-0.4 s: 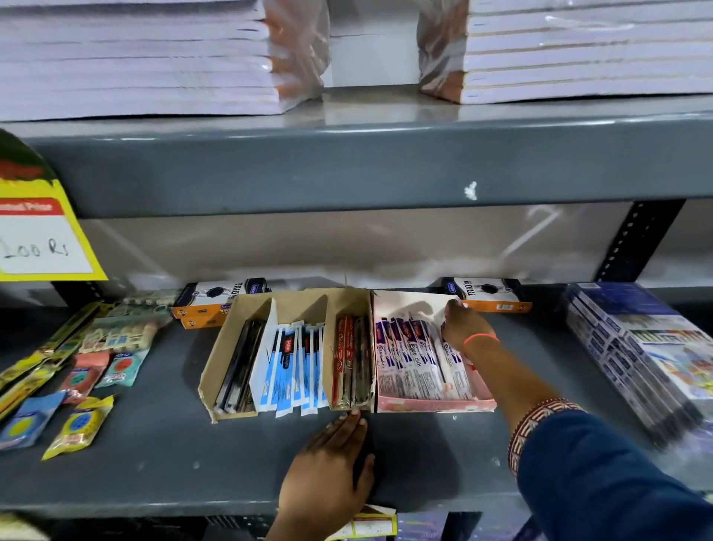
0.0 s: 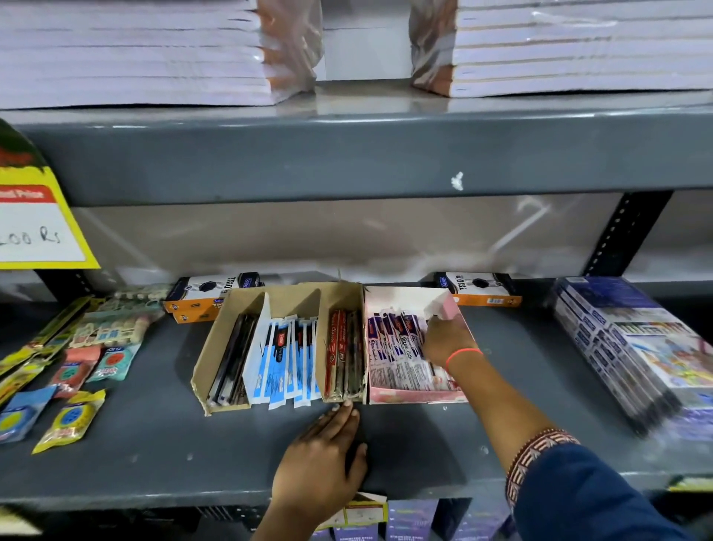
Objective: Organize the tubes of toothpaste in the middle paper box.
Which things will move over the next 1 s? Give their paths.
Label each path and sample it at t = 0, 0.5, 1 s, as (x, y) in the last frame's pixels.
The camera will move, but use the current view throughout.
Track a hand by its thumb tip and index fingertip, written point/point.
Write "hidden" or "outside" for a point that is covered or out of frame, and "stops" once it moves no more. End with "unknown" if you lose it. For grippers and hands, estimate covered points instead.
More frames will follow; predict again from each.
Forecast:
slim white and purple packet: (435, 364) (441, 354) (435, 347)
right hand: (438, 336)/(438, 331) (448, 337)/(448, 308) (453, 341)/(447, 335)

